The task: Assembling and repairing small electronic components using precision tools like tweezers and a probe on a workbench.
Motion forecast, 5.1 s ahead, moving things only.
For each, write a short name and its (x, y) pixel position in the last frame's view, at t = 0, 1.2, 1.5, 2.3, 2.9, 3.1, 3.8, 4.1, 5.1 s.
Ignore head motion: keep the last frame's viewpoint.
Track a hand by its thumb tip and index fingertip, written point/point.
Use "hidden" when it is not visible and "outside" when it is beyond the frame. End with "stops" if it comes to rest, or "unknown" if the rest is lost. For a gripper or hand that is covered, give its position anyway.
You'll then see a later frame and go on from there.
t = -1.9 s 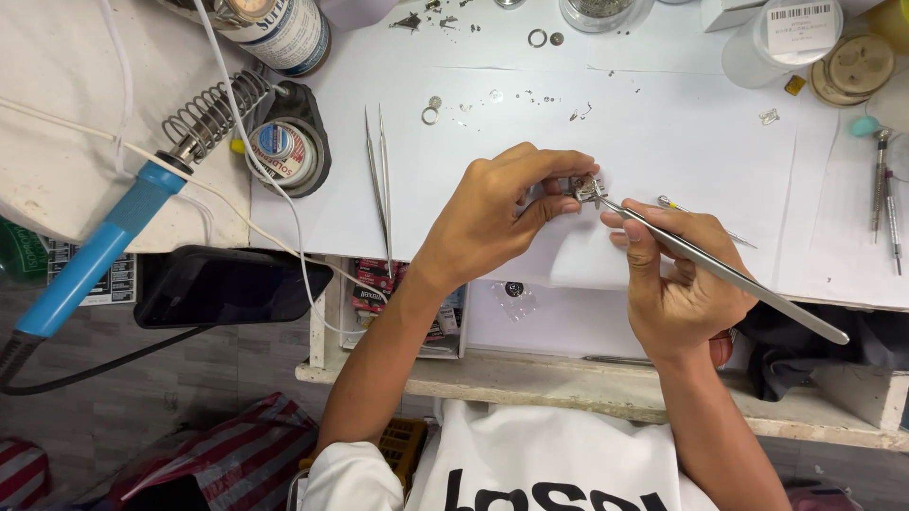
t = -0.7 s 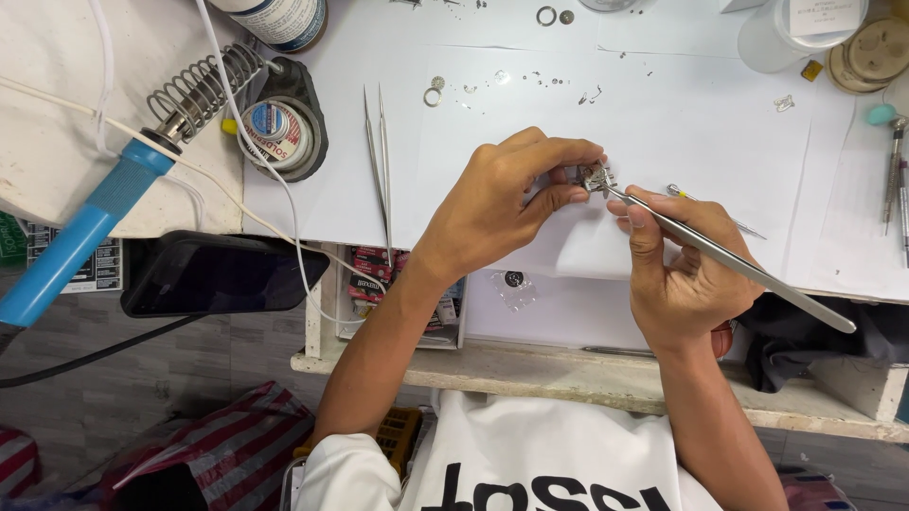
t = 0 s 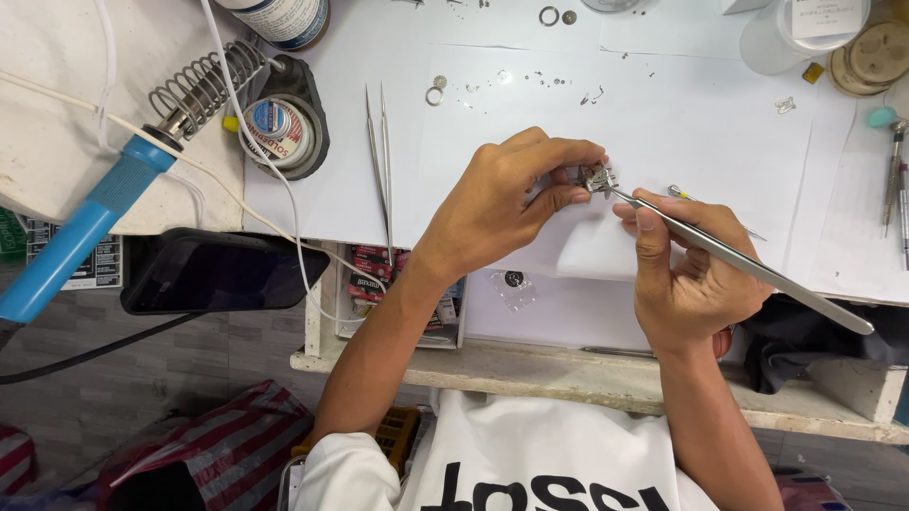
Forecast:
long steel tweezers: (741, 260) (687, 298) (731, 332) (712, 283) (707, 285) (707, 284) (722, 282) (718, 283) (729, 282)
left hand: (589, 192)/(600, 162) (587, 196)/(603, 185) (586, 195)/(599, 174) (591, 193)/(595, 177) (592, 193)/(596, 177) (592, 193)/(596, 178) (598, 202)/(584, 184) (594, 209)/(608, 166) (595, 191)/(598, 169)
right hand: (653, 203)/(656, 205) (632, 235)/(657, 256) (652, 266)/(690, 276) (639, 229)/(664, 238) (633, 228)/(658, 239) (634, 227)/(656, 238) (644, 228)/(673, 238) (645, 224)/(673, 237) (658, 226)/(685, 234)

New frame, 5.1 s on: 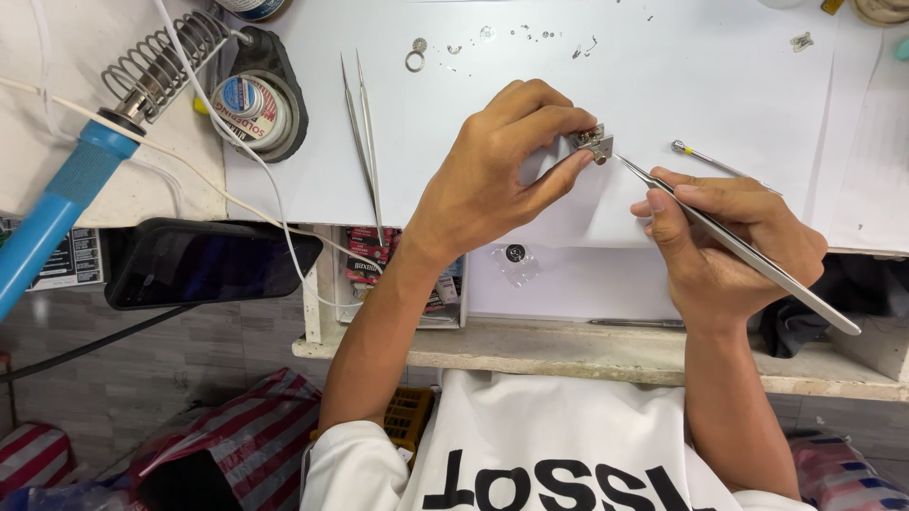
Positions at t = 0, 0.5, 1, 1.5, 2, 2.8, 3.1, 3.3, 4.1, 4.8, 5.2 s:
long steel tweezers: (739, 243) (737, 244) (724, 244) (681, 255) (643, 253) (715, 241) (713, 240) (720, 230) (738, 210) (730, 226) (727, 227)
left hand: (590, 152)/(591, 128) (591, 154)/(592, 131) (583, 160)/(591, 139) (580, 157)/(589, 155) (582, 156)/(591, 158) (601, 156)/(591, 129) (603, 160)/(590, 135) (604, 161)/(589, 134) (598, 158)/(586, 136) (600, 162)/(586, 142) (601, 163)/(587, 143)
right hand: (660, 187)/(690, 193) (661, 187)/(689, 195) (654, 186)/(674, 195) (632, 188)/(647, 214) (631, 188)/(631, 224) (649, 180)/(680, 185) (636, 176)/(656, 185) (634, 162)/(659, 183) (657, 177)/(704, 182) (637, 169)/(676, 183) (635, 170)/(675, 184)

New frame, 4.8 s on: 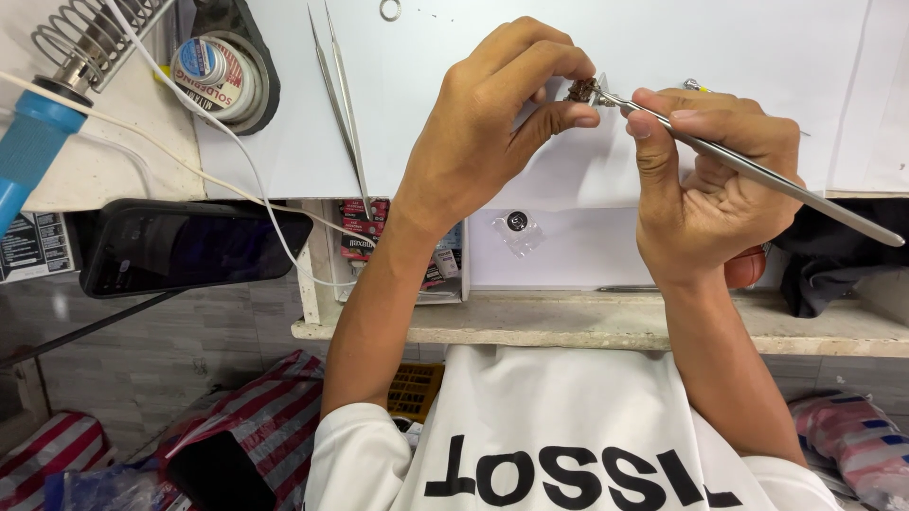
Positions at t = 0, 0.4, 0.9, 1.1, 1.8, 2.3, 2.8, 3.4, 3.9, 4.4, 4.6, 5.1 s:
long steel tweezers: (753, 169) (749, 170) (751, 172) (750, 172) (788, 150) (772, 176) (751, 181) (895, 129) (806, 80) (843, 89) (871, 96) (871, 96)
precision screwdriver with yellow band: (739, 105) (739, 105) (739, 105) (739, 105) (739, 105) (739, 105) (739, 105) (739, 105) (739, 105) (762, 3) outside (671, 21)
left hand: (602, 105)/(584, 83) (603, 106)/(586, 84) (603, 109)/(586, 84) (602, 109)/(585, 84) (600, 114)/(598, 78) (584, 100)/(591, 74) (572, 96)/(589, 84) (576, 98)/(592, 86) (580, 101)/(593, 87) (570, 100)/(585, 106) (577, 95)/(588, 102) (578, 94)/(597, 98)
right hand: (644, 111)/(690, 124) (642, 112)/(689, 125) (642, 114)/(688, 128) (644, 114)/(688, 128) (711, 102)/(764, 118) (670, 131)/(715, 134) (660, 129)/(700, 135) outside/(850, 123) (826, 101)/(847, 59) (732, 28)/(740, 28) (675, 4)/outside (640, 42)/outside

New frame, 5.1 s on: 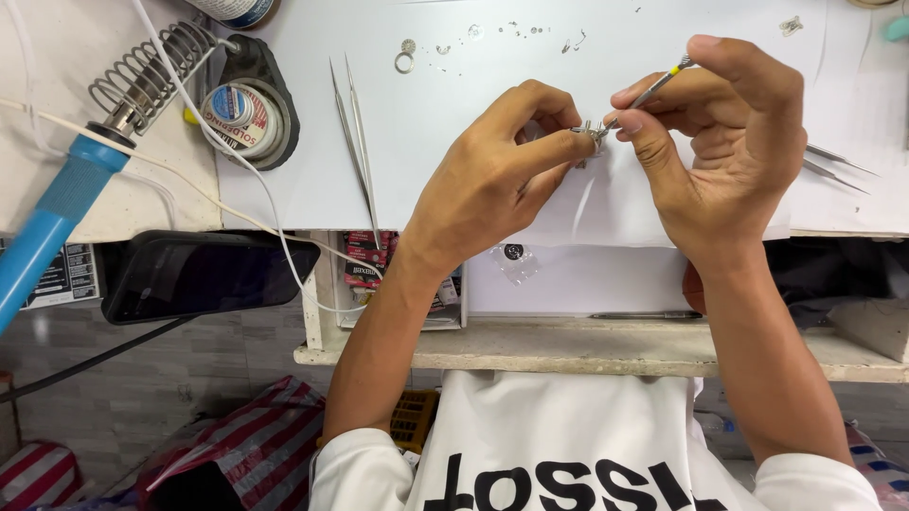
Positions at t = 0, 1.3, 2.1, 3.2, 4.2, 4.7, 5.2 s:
precision screwdriver with yellow band: (649, 92) (645, 95) (641, 99) (626, 111) (630, 108) (628, 112) (725, 145)
right hand: (623, 103)/(704, 49) (617, 106)/(695, 58) (616, 110)/(688, 64) (623, 113)/(657, 91) (621, 115)/(662, 92) (606, 115)/(656, 94) (746, 141)/(733, 145)

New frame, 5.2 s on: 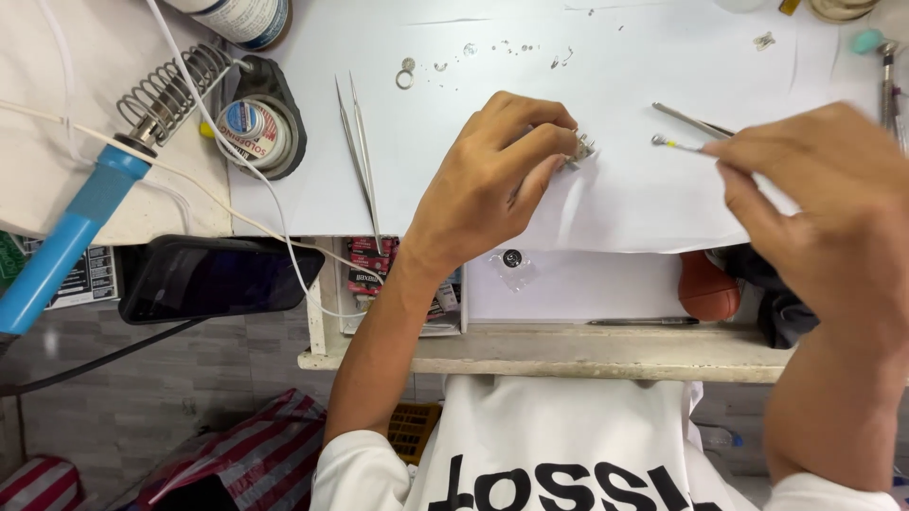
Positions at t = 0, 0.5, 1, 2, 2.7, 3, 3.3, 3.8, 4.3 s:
small metal watch movement in holder: (579, 148) (582, 151) (555, 164) (549, 164) (548, 165) (548, 165) (546, 168) (549, 167) (542, 166)
long steel tweezers: (706, 126) (744, 141) (686, 46) (540, 53) (570, 65) (707, 94) (567, 52) (541, 78) (679, 150)
left hand: (560, 149)/(565, 152) (581, 164)/(571, 156) (561, 172)/(544, 150) (549, 170)/(536, 152) (549, 170)/(534, 153) (544, 177)/(535, 145) (548, 175)/(536, 159) (549, 174)/(535, 161) (530, 173)/(527, 135)
right hand: (724, 147)/(712, 151) (773, 142)/(761, 116) (637, 81)/(674, 40) (476, 73)/(483, 51) (505, 74)/(513, 70) (614, 86)/(637, 88) (510, 75)/(512, 54) (493, 81)/(491, 74) (626, 142)/(623, 132)

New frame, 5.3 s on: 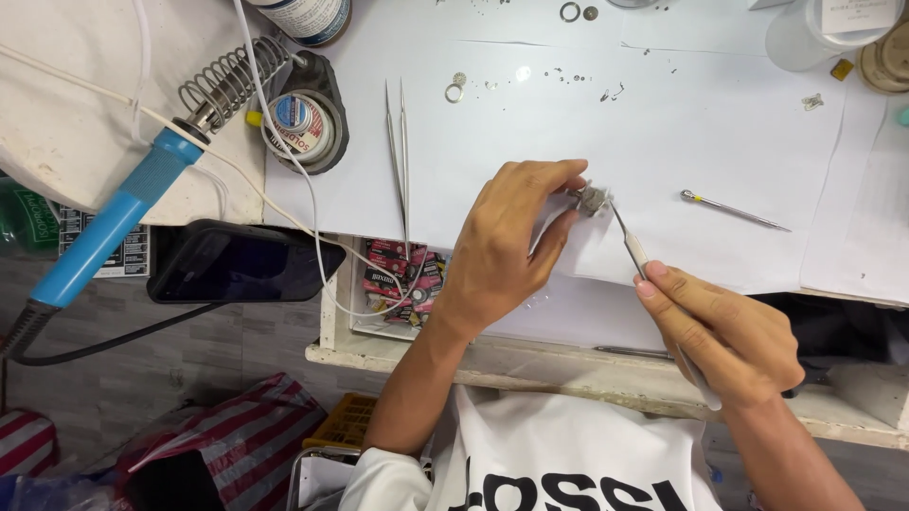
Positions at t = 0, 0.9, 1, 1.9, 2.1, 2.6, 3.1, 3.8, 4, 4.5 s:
long steel tweezers: (663, 304) (643, 308) (650, 306) (650, 303) (650, 304) (648, 303) (646, 303) (683, 307) (839, 262) (758, 245)
left hand: (571, 210)/(582, 171) (590, 210)/(585, 181) (583, 205)/(584, 180) (581, 204)/(583, 180) (582, 205)/(583, 183) (584, 205)/(582, 182) (585, 205)/(584, 183) (588, 208)/(580, 186) (599, 218)/(579, 180) (605, 218)/(590, 183)
right hand: (652, 278)/(648, 287) (640, 280)/(626, 291) (642, 278)/(631, 290) (644, 273)/(633, 287) (642, 272)/(633, 287) (641, 272)/(630, 286) (641, 271)/(629, 286) (666, 286)/(686, 292) (815, 280)/(855, 265) (687, 237)/(719, 219)

